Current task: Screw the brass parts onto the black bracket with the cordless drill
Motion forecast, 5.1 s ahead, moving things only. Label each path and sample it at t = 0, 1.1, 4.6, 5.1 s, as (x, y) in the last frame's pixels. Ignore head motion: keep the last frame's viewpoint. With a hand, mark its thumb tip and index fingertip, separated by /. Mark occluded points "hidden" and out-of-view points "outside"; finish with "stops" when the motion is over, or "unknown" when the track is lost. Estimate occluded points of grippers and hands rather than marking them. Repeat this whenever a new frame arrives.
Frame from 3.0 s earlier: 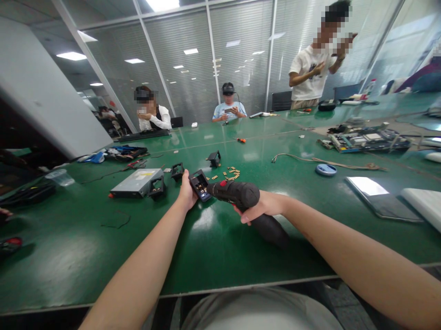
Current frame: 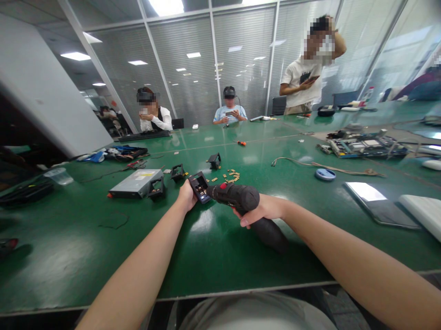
left hand: (193, 178)/(201, 178) (194, 178)/(201, 178) (201, 170)/(201, 176) (192, 172)/(204, 175)
right hand: (242, 229)/(241, 218) (242, 230)/(240, 218) (233, 211)/(229, 213) (250, 219)/(239, 212)

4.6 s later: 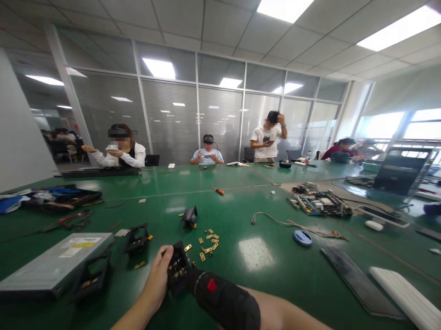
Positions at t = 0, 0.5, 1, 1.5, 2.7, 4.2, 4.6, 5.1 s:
black and red cordless drill: (234, 307) (241, 300) (243, 300) (243, 296) (242, 301) (246, 303) (249, 310) (246, 310)
left hand: (177, 247)/(175, 252) (163, 248)/(179, 250) (169, 249)/(182, 249) (169, 248)/(183, 248) (170, 251)/(183, 249) (171, 250)/(183, 245) stops

